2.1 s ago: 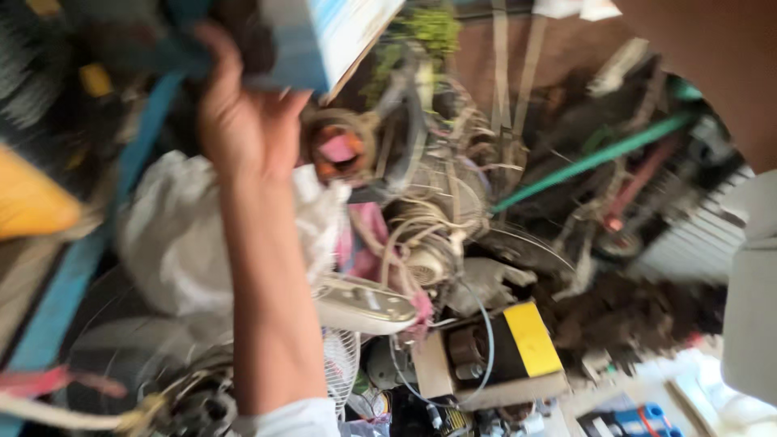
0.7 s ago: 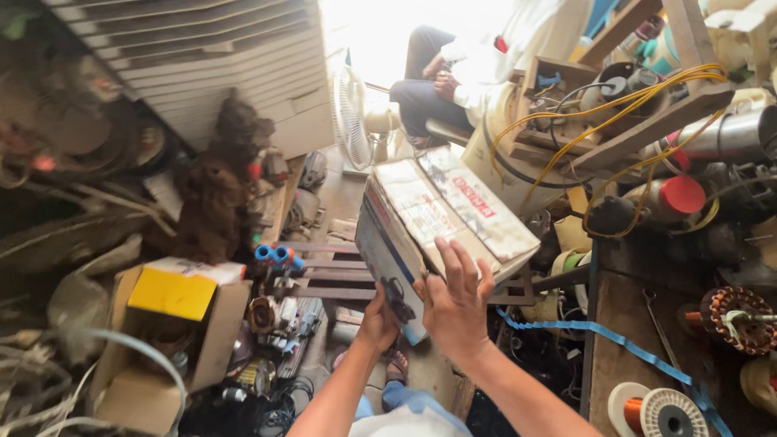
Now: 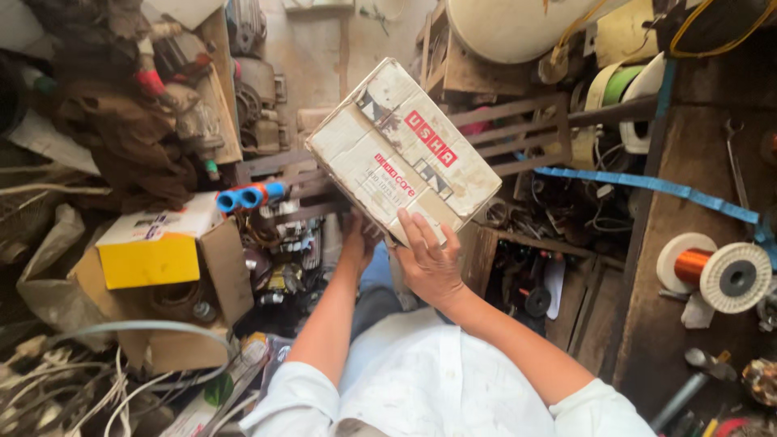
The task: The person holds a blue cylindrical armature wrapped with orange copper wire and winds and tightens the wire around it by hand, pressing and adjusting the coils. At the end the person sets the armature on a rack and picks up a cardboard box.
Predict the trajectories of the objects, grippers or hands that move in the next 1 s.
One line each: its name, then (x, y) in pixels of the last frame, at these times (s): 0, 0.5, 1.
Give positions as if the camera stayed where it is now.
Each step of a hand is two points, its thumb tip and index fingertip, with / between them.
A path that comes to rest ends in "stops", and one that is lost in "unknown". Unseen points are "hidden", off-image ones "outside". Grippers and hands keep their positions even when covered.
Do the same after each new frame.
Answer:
white and blue USHA cardboard box: (403, 154) (391, 174) (395, 197)
left hand: (356, 186)/(373, 182) (343, 200)/(352, 198) (410, 226)/(403, 219)
right hand: (382, 237)/(394, 239) (399, 247)/(398, 225) (455, 196)/(463, 185)

